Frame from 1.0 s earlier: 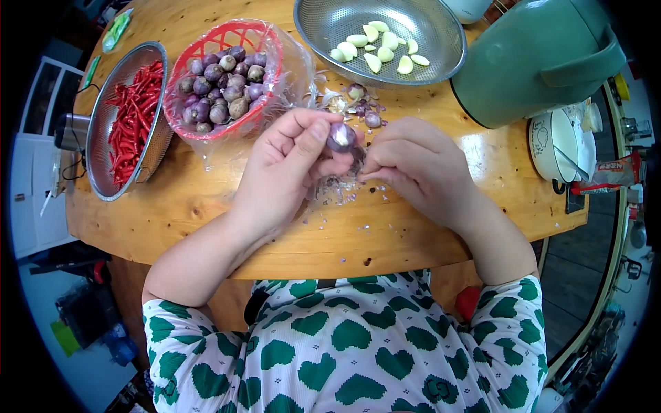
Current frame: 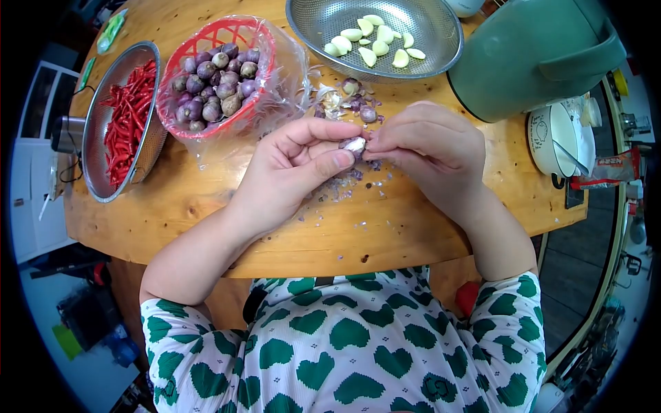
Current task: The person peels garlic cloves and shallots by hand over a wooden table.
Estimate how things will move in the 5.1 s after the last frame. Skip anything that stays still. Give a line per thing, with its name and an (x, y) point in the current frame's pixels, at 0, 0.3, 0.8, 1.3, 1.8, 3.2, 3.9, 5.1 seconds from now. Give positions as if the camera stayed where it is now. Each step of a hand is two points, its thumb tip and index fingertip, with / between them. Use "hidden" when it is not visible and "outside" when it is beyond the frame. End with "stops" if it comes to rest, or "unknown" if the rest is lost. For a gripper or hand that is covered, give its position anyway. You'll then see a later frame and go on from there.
partly peeled purple shallot: (353, 148) (356, 154) (356, 154) (356, 156) (351, 140) hidden hidden (333, 136)
left hand: (344, 157)/(356, 129) (339, 150)/(358, 132) (338, 148)/(361, 132) (340, 154)/(359, 134) (337, 141)/(347, 113) (337, 148)/(346, 137) (337, 140)/(345, 131) (304, 209)/(308, 198)
right hand: (372, 157)/(375, 145) (376, 159)/(378, 148) (381, 157)/(380, 146) (380, 156)/(381, 147) (380, 144)/(377, 134) (421, 126)/(387, 127) (389, 133)/(351, 128) (469, 218)/(480, 206)

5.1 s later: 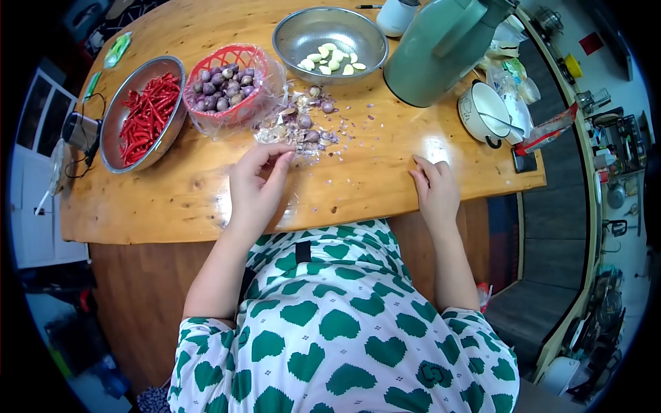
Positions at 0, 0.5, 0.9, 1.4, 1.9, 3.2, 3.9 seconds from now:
partly peeled purple shallot: (305, 122) (305, 122) (305, 122) (304, 111) (306, 136) (310, 135) hidden
small purple shallot: (327, 105) (327, 105) (327, 105) (327, 105) (327, 105) (324, 106) (311, 125)
left hand: (287, 156)/(289, 150) (240, 159)/(247, 150) (244, 172)/(247, 164) (274, 148)/(273, 132) (300, 154)/(291, 125) (234, 116)/(244, 101) (239, 123)/(245, 110)
right hand: (414, 173)/(420, 162) (269, 113)/(269, 100) (318, 112)/(317, 109) (306, 113)/(301, 95) (317, 132)/(305, 119) (325, 114)/(321, 100) (305, 142)/(309, 111)

